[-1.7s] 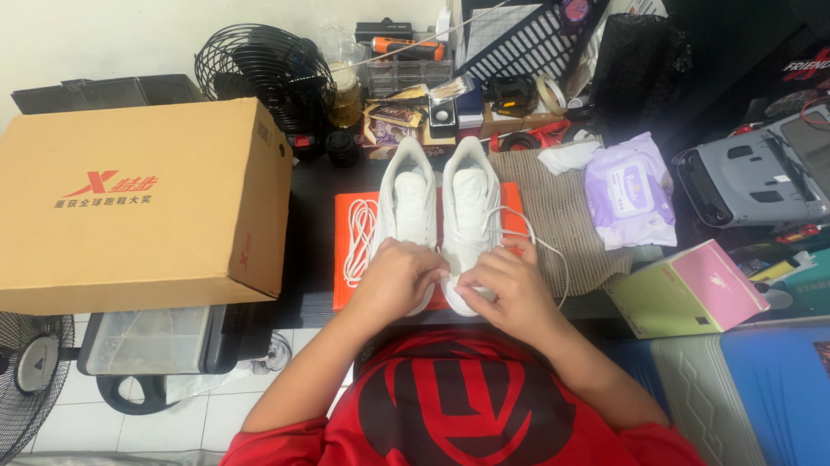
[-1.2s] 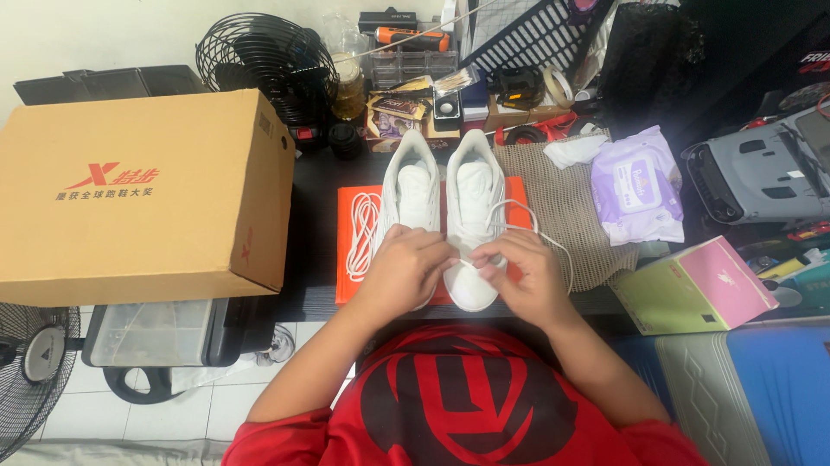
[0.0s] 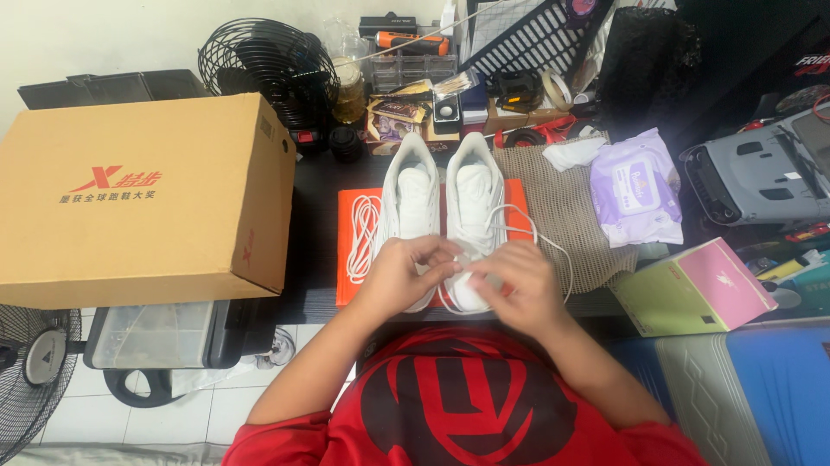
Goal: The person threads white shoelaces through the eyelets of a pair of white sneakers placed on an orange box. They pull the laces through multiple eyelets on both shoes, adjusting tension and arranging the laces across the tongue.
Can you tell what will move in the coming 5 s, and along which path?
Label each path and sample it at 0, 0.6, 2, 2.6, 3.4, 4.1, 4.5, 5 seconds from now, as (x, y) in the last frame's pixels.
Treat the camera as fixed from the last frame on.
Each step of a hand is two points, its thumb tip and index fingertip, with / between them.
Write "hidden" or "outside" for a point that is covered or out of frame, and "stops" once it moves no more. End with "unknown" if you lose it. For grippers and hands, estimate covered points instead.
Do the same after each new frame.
white shoelace: (467, 263) (469, 260) (462, 218) stops
left hand: (458, 270)/(457, 250) (459, 268)/(454, 256) (442, 225)/(439, 220) (445, 227)/(443, 225) (447, 225)/(449, 222) (452, 221)/(449, 221) stops
right hand: (470, 279)/(472, 268) (471, 259)/(473, 254) (472, 217)/(472, 206) (472, 220)/(466, 209) (474, 228)/(462, 214) (467, 217)/(466, 214) (463, 214)/(465, 206) (465, 214)/(465, 205)

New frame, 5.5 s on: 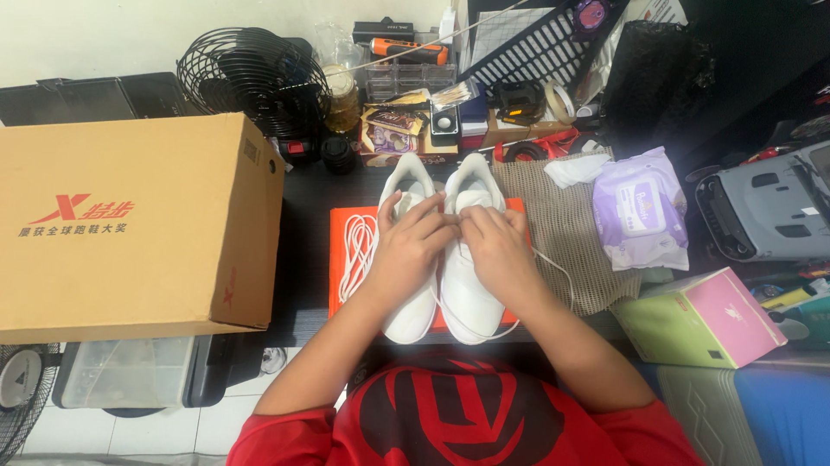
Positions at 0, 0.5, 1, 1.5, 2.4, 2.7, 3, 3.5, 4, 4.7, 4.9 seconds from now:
white shoelace: (460, 249) (482, 246) (487, 250) (480, 269) (472, 257) (475, 253) (472, 254) (467, 251) (471, 251) (472, 257) (465, 253)
left hand: (441, 240)/(455, 234) (439, 239)/(453, 233) (435, 246)/(452, 233) (428, 253)/(442, 242) (442, 245)/(454, 236) stops
right hand: (466, 238)/(463, 229) (507, 227)/(503, 224) (494, 274)/(503, 265) (496, 297)/(505, 295) (475, 234)/(476, 232) (492, 227)/(494, 227) (478, 238)/(481, 231) (466, 239)/(472, 232) (477, 232)/(482, 231) (479, 231)/(482, 226) (464, 239)/(468, 230)

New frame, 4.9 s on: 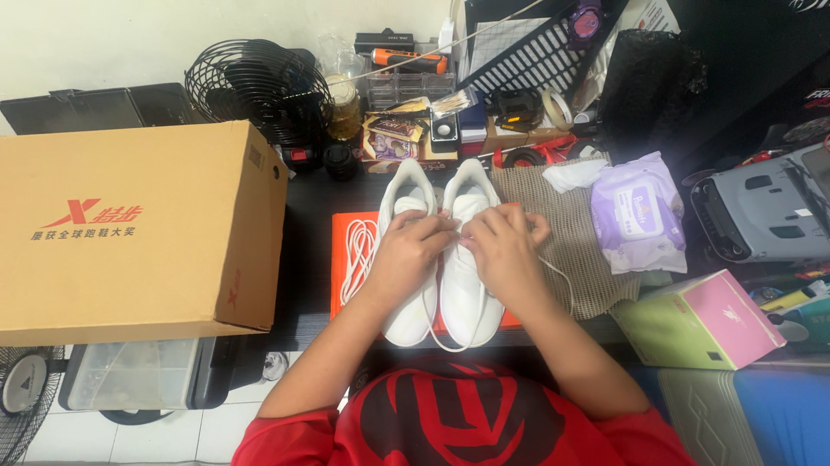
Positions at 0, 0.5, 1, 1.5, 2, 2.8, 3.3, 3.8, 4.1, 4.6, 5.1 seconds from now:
right hand: (463, 243)/(467, 234) (463, 241)/(472, 234) (471, 238)/(475, 236) (492, 228)/(496, 228) (475, 238)/(475, 230) (471, 238)/(474, 232) (494, 224)/(496, 224) (470, 239)/(471, 232) (464, 240)/(465, 235) (480, 232)/(476, 232) (500, 222)/(496, 223)

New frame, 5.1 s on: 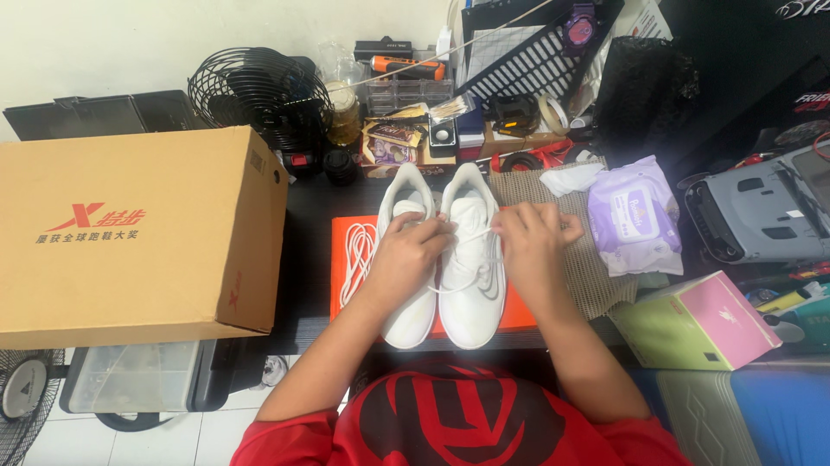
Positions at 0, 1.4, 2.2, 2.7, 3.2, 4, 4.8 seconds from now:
right hand: (498, 227)/(494, 228) (467, 243)/(470, 241) (495, 228)/(494, 231) (495, 227)/(499, 225) (469, 244)/(471, 237) (476, 239)/(480, 236) (493, 230)/(497, 231)

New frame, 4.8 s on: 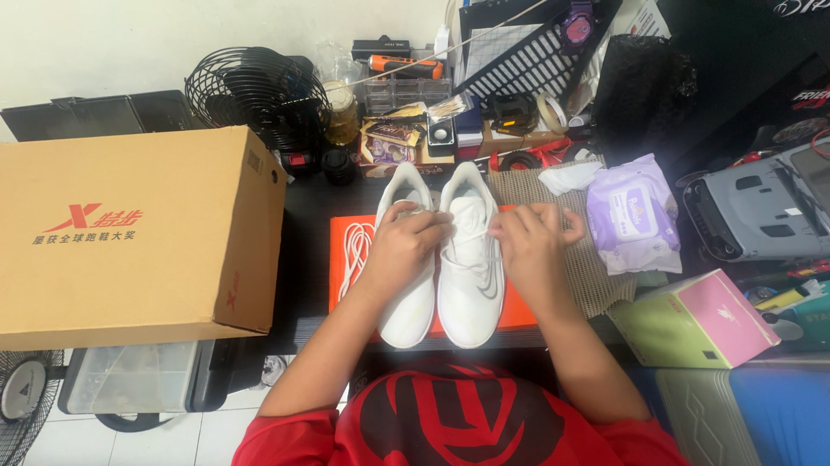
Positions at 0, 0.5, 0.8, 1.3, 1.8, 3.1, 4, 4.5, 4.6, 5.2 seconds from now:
white shoelace: (471, 251) (461, 254) (460, 252) (463, 252) (469, 250) (483, 247) (484, 250) (488, 247) (489, 246) (470, 273)
left hand: (435, 237)/(449, 231) (435, 237)/(449, 229) (435, 237)/(448, 231) (437, 237)/(448, 233) (436, 237)/(449, 232) (435, 236)/(449, 231) (455, 263)/(462, 248) (461, 265)/(469, 246) (463, 267)/(472, 244) (447, 315)/(459, 308)
right hand: (492, 228)/(496, 230) (466, 243)/(469, 237) (466, 243)/(468, 237) (471, 238)/(474, 235) (483, 232)/(486, 230) (501, 239)/(507, 236) (495, 262)/(500, 256) (505, 250)/(505, 243) (509, 250)/(509, 245) (497, 285)/(494, 277)

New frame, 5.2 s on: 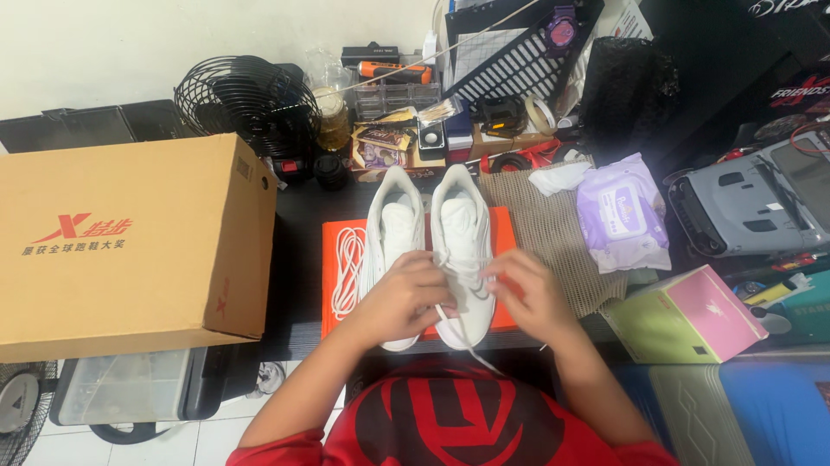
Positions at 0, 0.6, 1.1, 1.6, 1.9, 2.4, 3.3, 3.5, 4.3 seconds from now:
white shoelace: (460, 276) (458, 267) (468, 265) (476, 266) (486, 270) (488, 277) (472, 286) stops
left hand: (439, 317)/(450, 310) (398, 306)/(423, 298) (445, 281)/(450, 265) (459, 271)/(470, 253) (482, 279)/(483, 265) (483, 285)/(478, 277) (465, 297)/(462, 291) (459, 298)/(453, 292) (452, 293)/(449, 286)
right hand: (488, 287)/(485, 279) (479, 269)/(486, 264) (482, 264)/(488, 257) (483, 271)/(491, 268) (496, 269)/(495, 265) (499, 276)/(498, 276) (478, 288)/(478, 289) (481, 287)/(479, 287) (483, 285)/(484, 285)

